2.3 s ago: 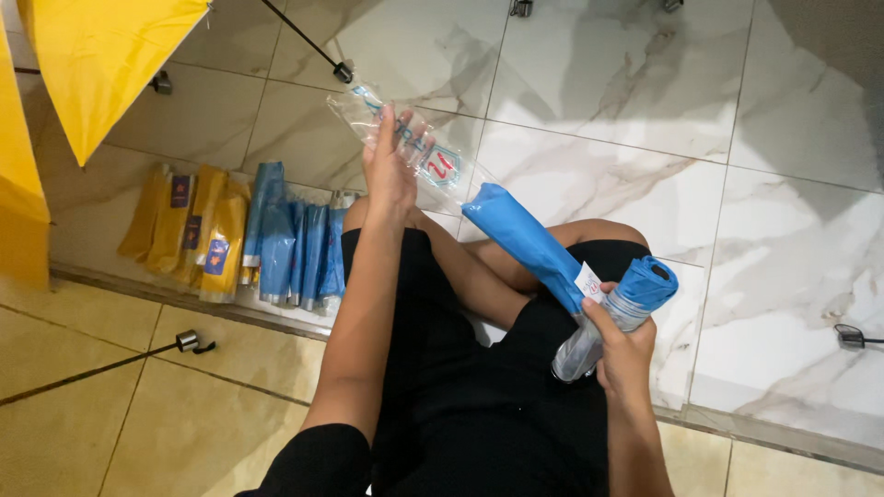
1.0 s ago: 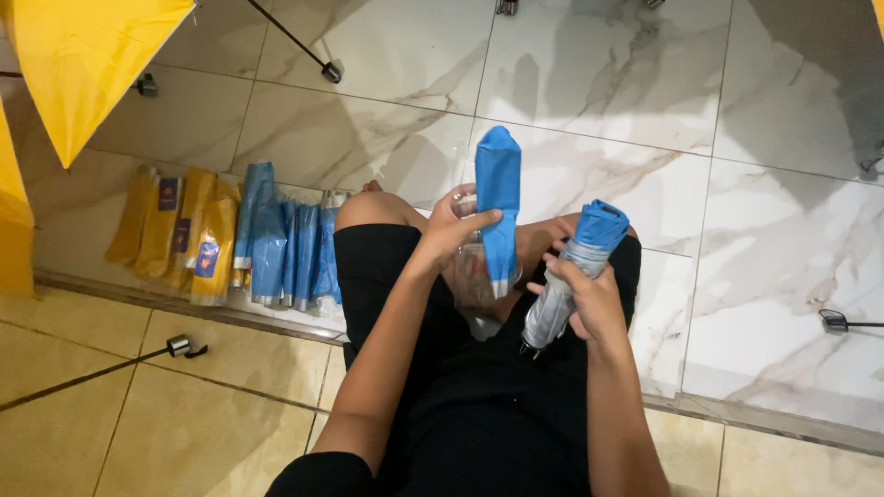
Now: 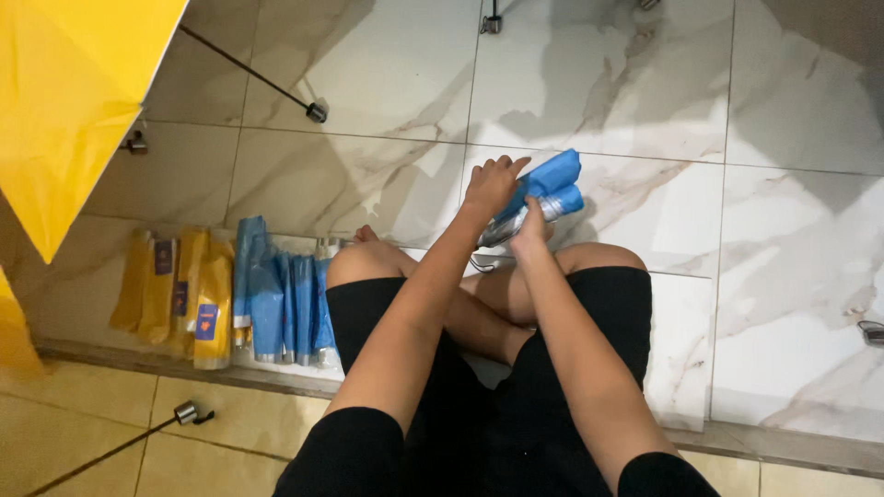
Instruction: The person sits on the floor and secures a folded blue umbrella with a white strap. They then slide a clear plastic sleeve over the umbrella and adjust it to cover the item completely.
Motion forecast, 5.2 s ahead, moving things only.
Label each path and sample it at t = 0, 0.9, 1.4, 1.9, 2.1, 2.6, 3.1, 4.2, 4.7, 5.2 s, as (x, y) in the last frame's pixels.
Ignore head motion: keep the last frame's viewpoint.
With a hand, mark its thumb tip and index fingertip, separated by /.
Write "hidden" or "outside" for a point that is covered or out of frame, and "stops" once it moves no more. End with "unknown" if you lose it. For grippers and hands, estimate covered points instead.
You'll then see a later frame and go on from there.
folded blue and silver umbrella: (532, 217) (522, 227) (531, 283) (550, 380) (539, 395) (538, 437) (510, 439) (492, 445) (454, 333) (481, 341)
blue fabric umbrella cover: (539, 184) (534, 193) (518, 238) (486, 241) (469, 254) (442, 245) (433, 267) (435, 265) (351, 222) (390, 216)
clear printed plastic sleeve: (486, 237) hidden hidden (512, 237) stops
left hand: (516, 182)/(526, 159) (521, 190)/(522, 187) (523, 248)/(519, 231) (483, 250)/(495, 222) (468, 263)/(495, 225) (447, 234)/(461, 223) (445, 271)/(454, 235) (503, 358)/(492, 270) (428, 265)/(415, 224) (452, 277)/(460, 241)
right hand: (522, 185)/(535, 206) (512, 191)/(525, 214) (519, 244)/(537, 244) (529, 334)/(541, 328) (544, 342)/(524, 338) (516, 396)/(525, 354) (485, 443)/(518, 395) (472, 408)/(494, 380) (474, 408)/(501, 358) (534, 378)/(487, 391)

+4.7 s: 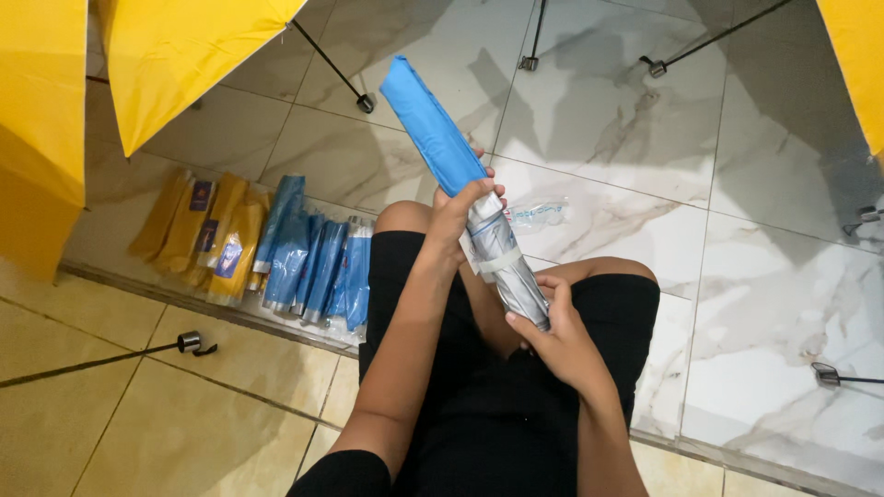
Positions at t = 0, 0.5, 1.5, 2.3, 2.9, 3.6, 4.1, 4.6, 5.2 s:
folded blue and silver umbrella: (499, 254) (519, 267) (502, 265) (494, 244) (501, 232) (513, 227) (513, 225) (550, 240) (513, 227)
blue fabric umbrella cover: (437, 138) (466, 142) (477, 147) (454, 160) (472, 160) (500, 181) (503, 190) (554, 214) (510, 203)
left hand: (494, 181)/(484, 154) (509, 198)/(516, 177) (510, 208)/(515, 195) (502, 209)/(503, 200) (532, 221)/(522, 208) (556, 263)/(540, 222) (560, 271)/(547, 236) (531, 224)/(536, 184) (540, 197)/(520, 179)
right hand: (509, 317)/(534, 284) (561, 302)/(519, 310) (510, 309)/(499, 292) (509, 315)/(540, 282) (521, 308)/(545, 280) (554, 304)/(553, 283) (555, 302)/(553, 282) (529, 326)/(530, 296) (520, 321)/(538, 289)

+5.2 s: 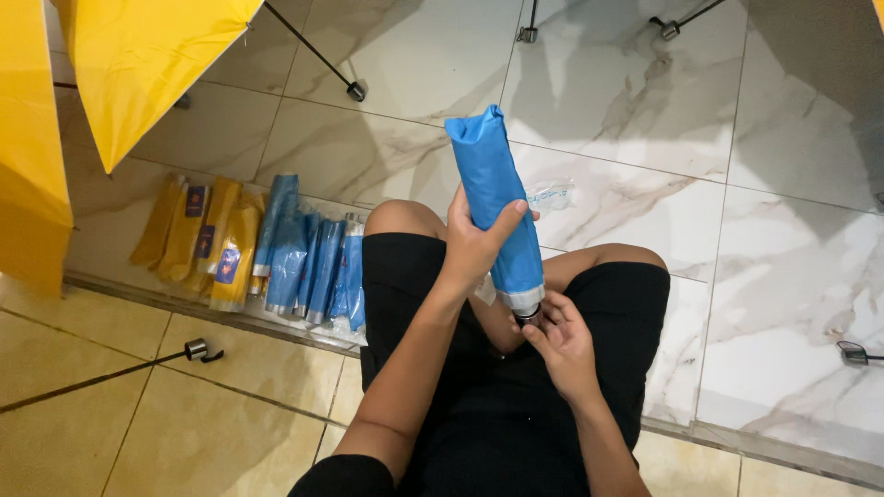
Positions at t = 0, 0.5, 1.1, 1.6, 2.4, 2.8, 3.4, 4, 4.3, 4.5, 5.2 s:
folded blue and silver umbrella: (506, 232) (520, 240) (531, 240) (496, 224) (506, 255) (499, 242) (495, 244) (521, 274) (519, 286) (522, 292) (532, 290)
blue fabric umbrella cover: (499, 210) (517, 231) (530, 229) (495, 217) (502, 251) (495, 238) (492, 242) (520, 271) (517, 280) (522, 288) (533, 287)
left hand: (530, 203)/(508, 183) (550, 239)/(529, 213) (570, 263)/(555, 259) (530, 222)/(517, 225) (491, 240)/(507, 226) (500, 240)/(492, 231) (503, 245)/(489, 228) (527, 297)/(526, 260) (530, 285)/(526, 261) (535, 286)/(531, 253) (550, 255)/(542, 238)
right hand: (519, 327)/(537, 292) (524, 327)/(551, 297) (530, 340)/(571, 301) (517, 316)/(540, 270) (582, 329)/(578, 308) (558, 313)/(591, 274) (549, 308)/(548, 301) (549, 291)/(539, 280) (525, 310)/(514, 294) (532, 317)/(528, 296) (540, 281)/(530, 278)

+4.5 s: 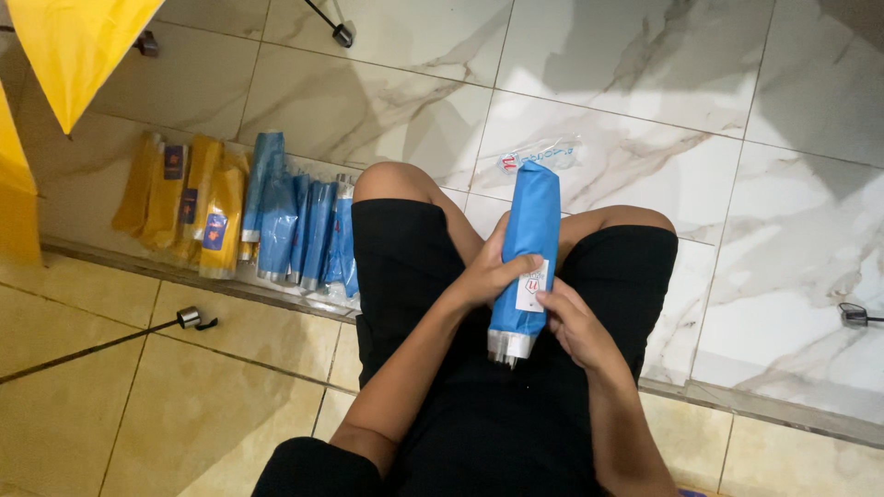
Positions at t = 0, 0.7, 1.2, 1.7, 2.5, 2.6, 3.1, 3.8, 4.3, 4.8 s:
folded blue and silver umbrella: (525, 262) (535, 259) (594, 174) (582, 150) (593, 143) (609, 144) (655, 199) (650, 284) (644, 302) (650, 297)
blue fabric umbrella cover: (525, 258) (537, 255) (598, 170) (585, 146) (597, 138) (613, 139) (656, 196) (651, 281) (645, 299) (650, 294)
clear printed plastic sleeve: (536, 156) (536, 156) (541, 156) (531, 152) (532, 109) (536, 110) (540, 156) (573, 228) (565, 258) (559, 219)
left hand: (540, 257)/(536, 221) (556, 222)/(547, 203) (521, 171)/(511, 151) (479, 164)/(461, 154) (481, 111)/(457, 97) (482, 110)/(459, 98) (463, 172)/(443, 152) (568, 241)/(578, 206) (560, 272)/(575, 242) (554, 249)/(560, 244)
right hand: (535, 288)/(531, 265) (543, 249)/(533, 245) (591, 154)/(588, 161) (581, 129)/(586, 144) (594, 128)/(586, 120) (613, 130)/(602, 116) (664, 195)/(638, 151) (632, 294)/(628, 245) (616, 306)/(620, 266) (638, 307)/(616, 249)

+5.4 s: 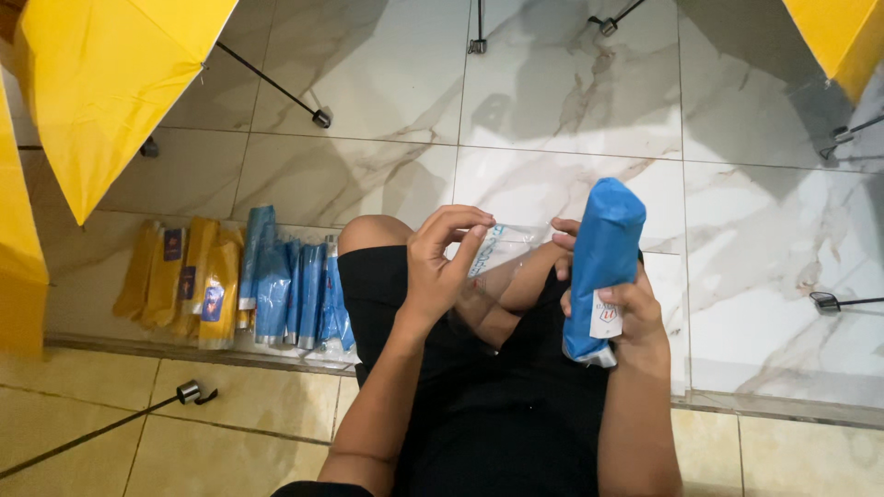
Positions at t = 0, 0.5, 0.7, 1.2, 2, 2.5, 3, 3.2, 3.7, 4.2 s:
folded blue and silver umbrella: (602, 272) (599, 272) (586, 274) (591, 274) (555, 305) (550, 293) (567, 283) (579, 285) (591, 294) (578, 323)
blue fabric umbrella cover: (602, 269) (599, 271) (586, 273) (591, 273) (555, 304) (547, 290) (566, 281) (579, 283) (591, 293) (578, 322)
clear printed plastic sleeve: (495, 258) (479, 258) (485, 260) (489, 271) (475, 247) (496, 198) (469, 223) (439, 193) (465, 187) (455, 185)
left hand: (483, 223)/(489, 221) (466, 213)/(470, 209) (482, 216)/(486, 213) (460, 197)/(463, 192) (426, 149)/(424, 137) (495, 242)/(472, 209) (479, 238)/(470, 204) (420, 203)/(463, 187) (424, 164)/(503, 167) (427, 156)/(477, 163)
right hand: (599, 297)/(573, 230) (594, 303)/(568, 229) (584, 305)/(554, 232) (588, 305)/(553, 234) (556, 329)/(527, 309) (546, 315)/(530, 293) (550, 308)/(542, 270) (585, 307)/(545, 249) (603, 303)/(562, 260) (556, 320)/(581, 274)

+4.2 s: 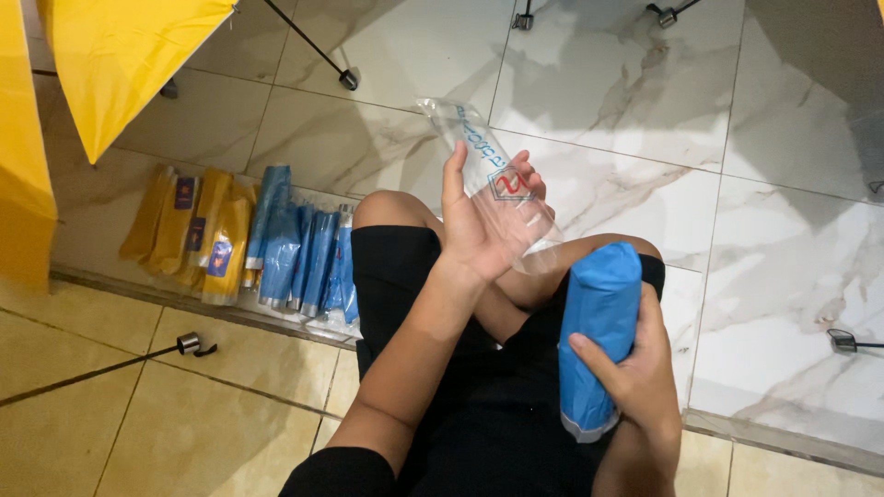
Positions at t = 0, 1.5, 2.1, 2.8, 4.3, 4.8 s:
folded blue and silver umbrella: (598, 340) (564, 284) (566, 295) (529, 291) (537, 258) (543, 249)
blue fabric umbrella cover: (598, 338) (563, 279) (565, 291) (529, 287) (535, 255) (541, 246)
clear printed plastic sleeve: (490, 177) (462, 118) (504, 126) (497, 123) (441, 90) (489, 136)
left hand: (464, 141)/(517, 156) (557, 209)/(543, 150) (574, 238)/(565, 173) (539, 216)/(547, 190) (524, 172)/(512, 145) (552, 216)/(543, 180)
right hand: (575, 333)/(608, 289) (539, 287)/(578, 249) (540, 294)/(601, 271) (527, 328)/(530, 284) (568, 323)/(555, 271) (565, 320)/(561, 260)

